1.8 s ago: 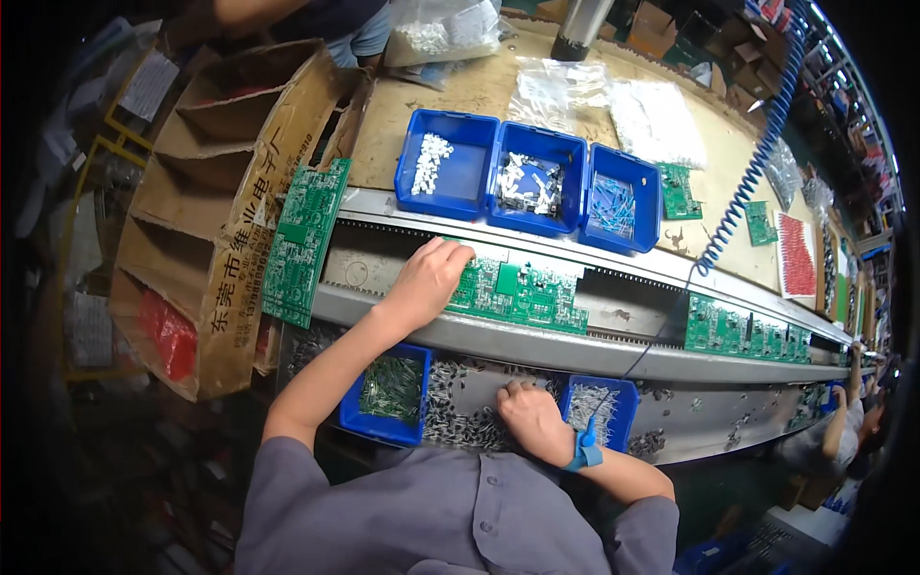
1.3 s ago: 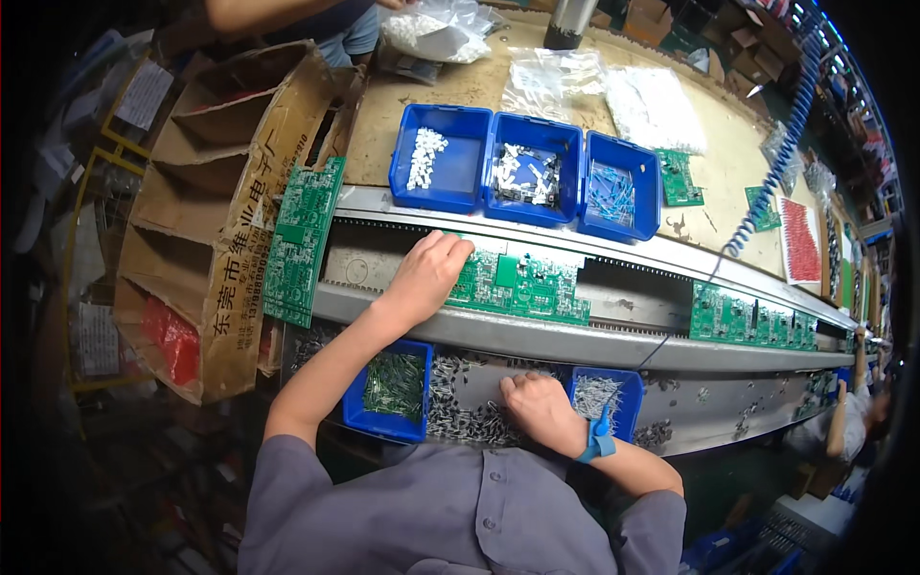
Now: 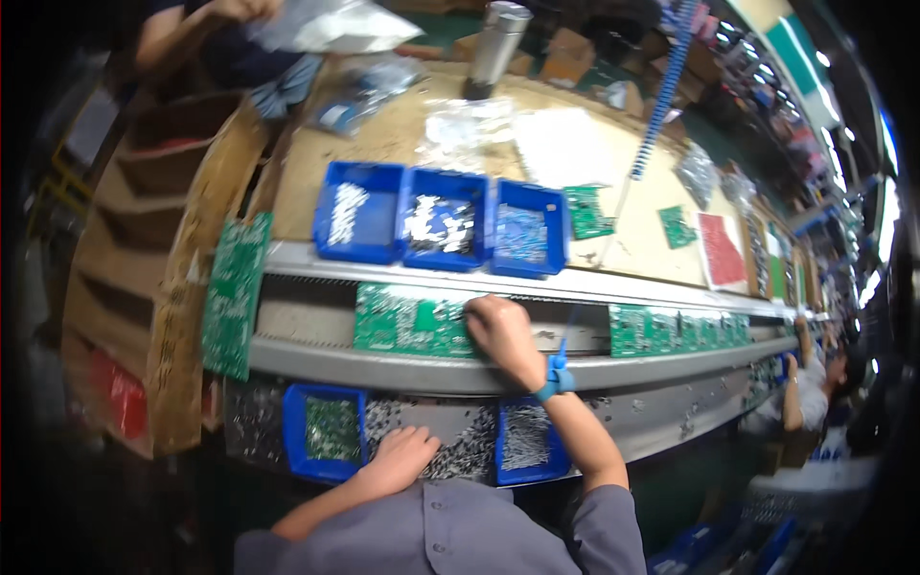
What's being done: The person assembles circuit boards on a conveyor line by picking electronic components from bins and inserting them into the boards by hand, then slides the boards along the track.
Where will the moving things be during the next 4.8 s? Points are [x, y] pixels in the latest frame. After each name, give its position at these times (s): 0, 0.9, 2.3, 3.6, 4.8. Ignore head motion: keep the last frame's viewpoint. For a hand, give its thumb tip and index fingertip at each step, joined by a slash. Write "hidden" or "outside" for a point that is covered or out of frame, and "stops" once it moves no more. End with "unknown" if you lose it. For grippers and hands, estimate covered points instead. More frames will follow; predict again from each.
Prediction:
left hand: [422, 455]/[427, 450] [420, 450]/[419, 444] [357, 333]/[359, 323] [368, 309]/[369, 305] [424, 455]/[424, 452]
right hand: [470, 317]/[467, 310] [447, 314]/[448, 312] [446, 456]/[441, 450] [452, 451]/[446, 444] [396, 305]/[392, 300]

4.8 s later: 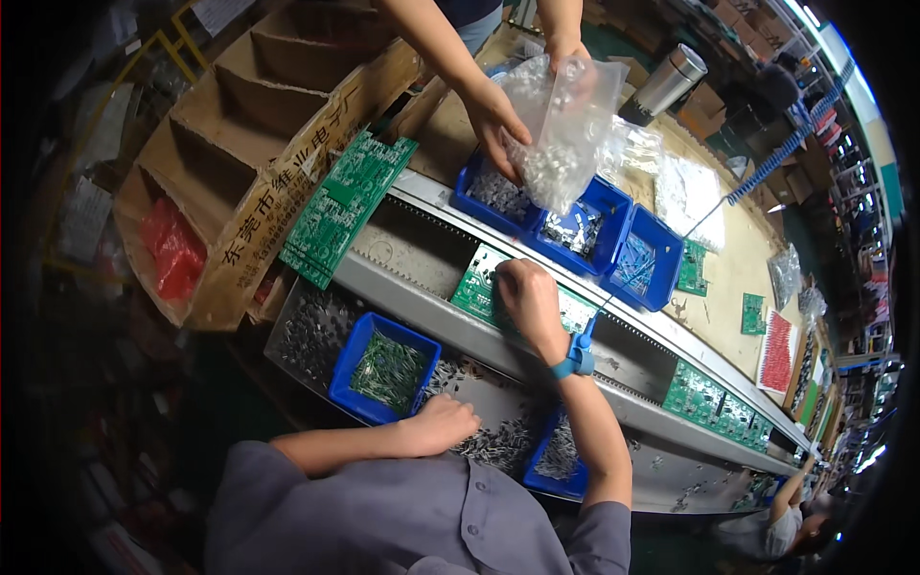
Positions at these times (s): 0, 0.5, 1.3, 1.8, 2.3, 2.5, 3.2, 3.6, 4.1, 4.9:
left hand: [458, 429]/[458, 426] [467, 427]/[468, 423] [463, 417]/[467, 411] [469, 415]/[475, 408] [462, 407]/[469, 402] [457, 392]/[465, 384] [528, 304]/[535, 300] [533, 300]/[545, 297] stops
right hand: [503, 278]/[502, 272] [501, 281]/[500, 275] [488, 404]/[491, 394] [484, 428]/[488, 418] [545, 443]/[549, 438] [542, 448]/[546, 441] [556, 460]/[554, 455] [557, 460]/[553, 455] [553, 461]/[551, 456] [550, 452]/[552, 448]

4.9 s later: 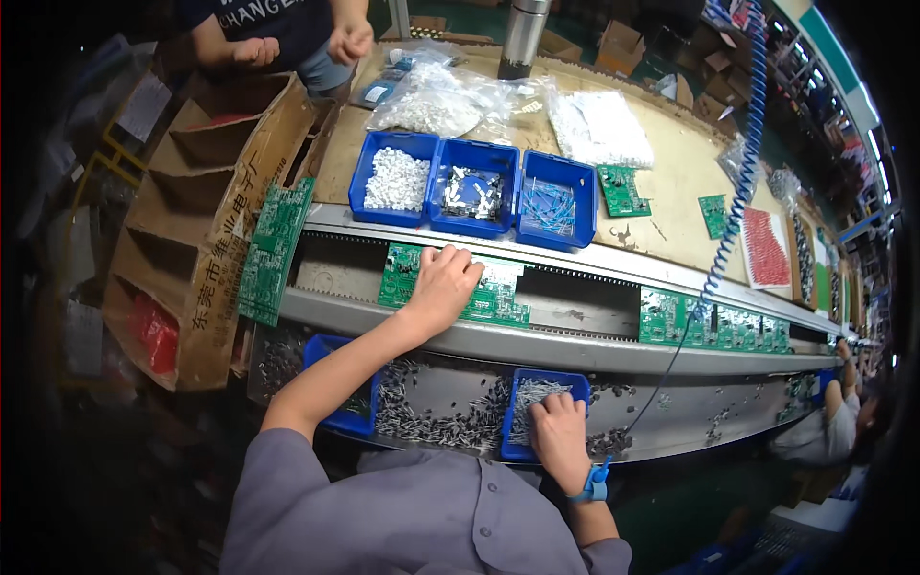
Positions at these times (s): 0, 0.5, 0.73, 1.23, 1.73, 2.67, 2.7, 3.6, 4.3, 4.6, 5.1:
left hand: [469, 281]/[474, 274] [362, 383]/[362, 369] [369, 398]/[369, 380] [371, 382]/[371, 376] [370, 378]/[371, 372] [364, 364]/[363, 357] [366, 361]/[365, 353] [484, 304]/[486, 300] [481, 303]/[482, 299] [483, 306]/[482, 303] [468, 315]/[473, 302]
right hand: [536, 421]/[537, 418] [542, 418]/[542, 414] [547, 421]/[551, 417] [532, 351]/[526, 340] [507, 303]/[504, 294] [504, 312]/[498, 306] [504, 312]/[498, 306] [542, 415]/[543, 412] [537, 408]/[537, 402] [541, 413]/[542, 408] [556, 409]/[555, 406]

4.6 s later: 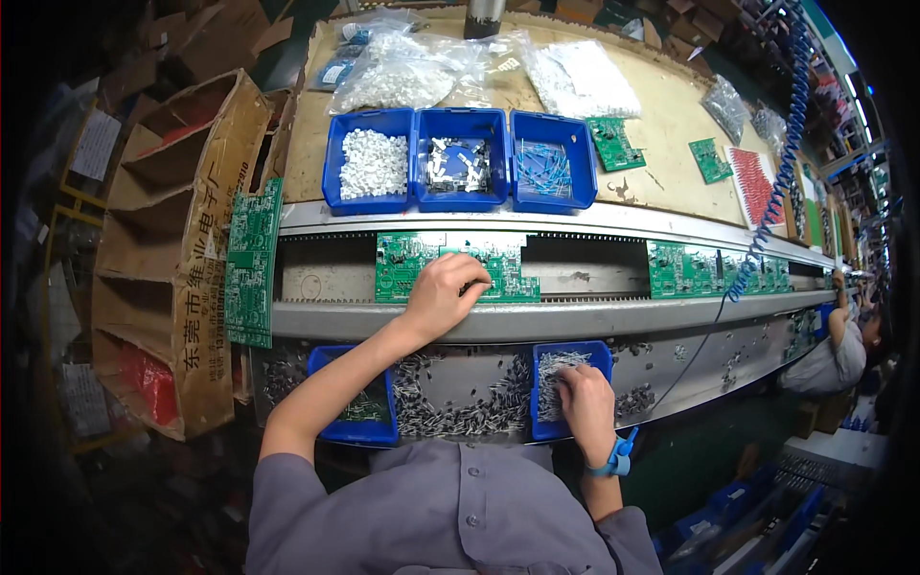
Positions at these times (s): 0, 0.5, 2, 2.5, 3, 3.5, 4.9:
left hand: [484, 285]/[482, 281] [471, 298]/[474, 284] [370, 381]/[368, 373] [367, 362]/[365, 353] [391, 276]/[388, 266] [400, 279]/[398, 274] [401, 284]/[399, 281]
right hand: [561, 384]/[561, 379] [578, 380]/[576, 377] [422, 277]/[418, 270] [427, 280]/[420, 277] [427, 282]/[419, 277] [439, 287]/[430, 276] [632, 384]/[636, 373]

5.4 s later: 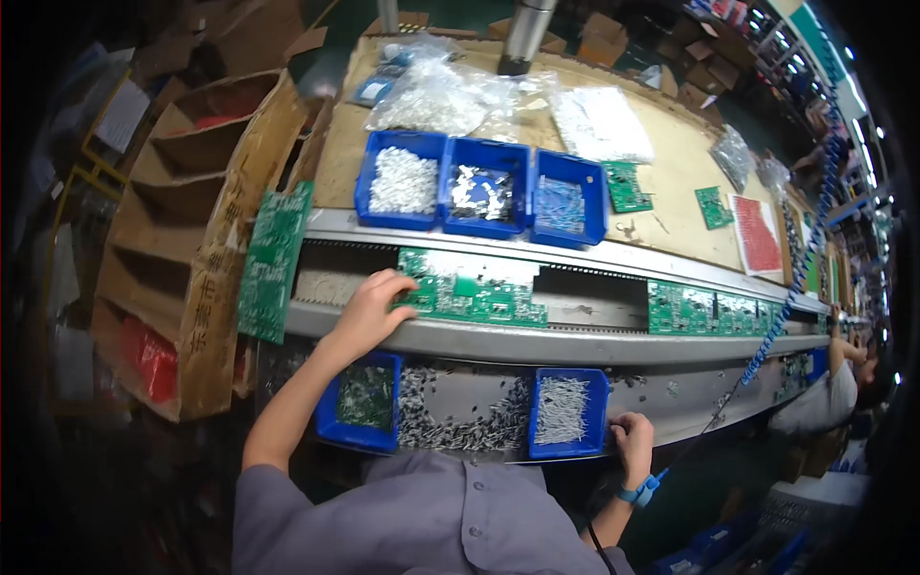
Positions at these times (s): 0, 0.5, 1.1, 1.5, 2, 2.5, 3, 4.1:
left hand: [408, 311]/[408, 295] [292, 399]/[290, 381] [301, 404]/[303, 391] [304, 402]/[298, 398] [301, 397]/[297, 392] [302, 397]/[299, 390] [303, 396]/[301, 390] [294, 390]/[290, 384]
right hand: [612, 428]/[616, 423] [609, 422]/[607, 419] [588, 349]/[588, 340] [540, 315]/[538, 307] stops

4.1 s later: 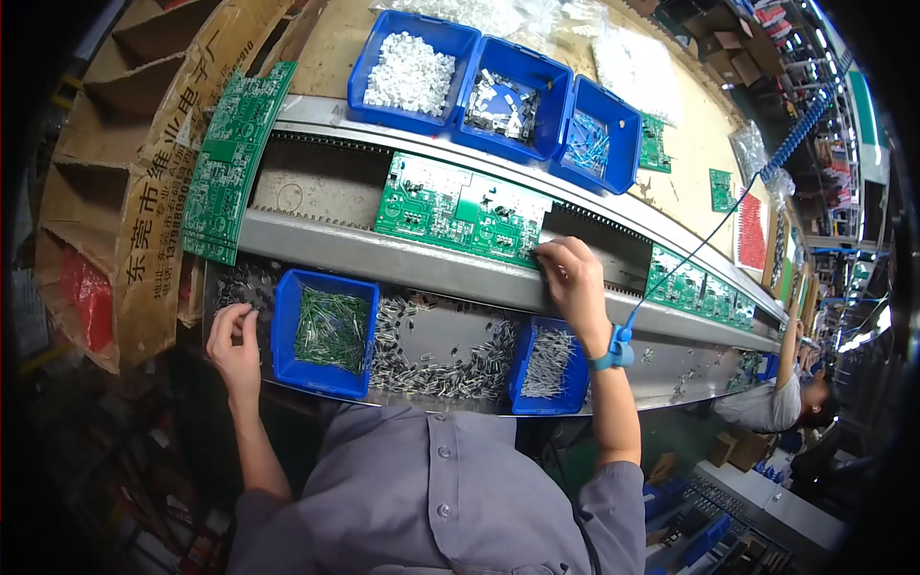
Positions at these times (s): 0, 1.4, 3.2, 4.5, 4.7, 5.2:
green circuit board with components: [464, 210] [464, 210] [464, 210] [464, 210] [470, 212] [532, 229]
left hand: [249, 313]/[245, 307] [433, 225]/[436, 220] [435, 225]/[440, 222] [363, 185]/[367, 159] [257, 171]/[241, 141] [254, 197]/[215, 151]
right hand: [542, 258]/[540, 250] [504, 296]/[502, 261] [505, 295]/[501, 261] [477, 288]/[470, 255] [411, 265]/[388, 224] [469, 257]/[451, 222]

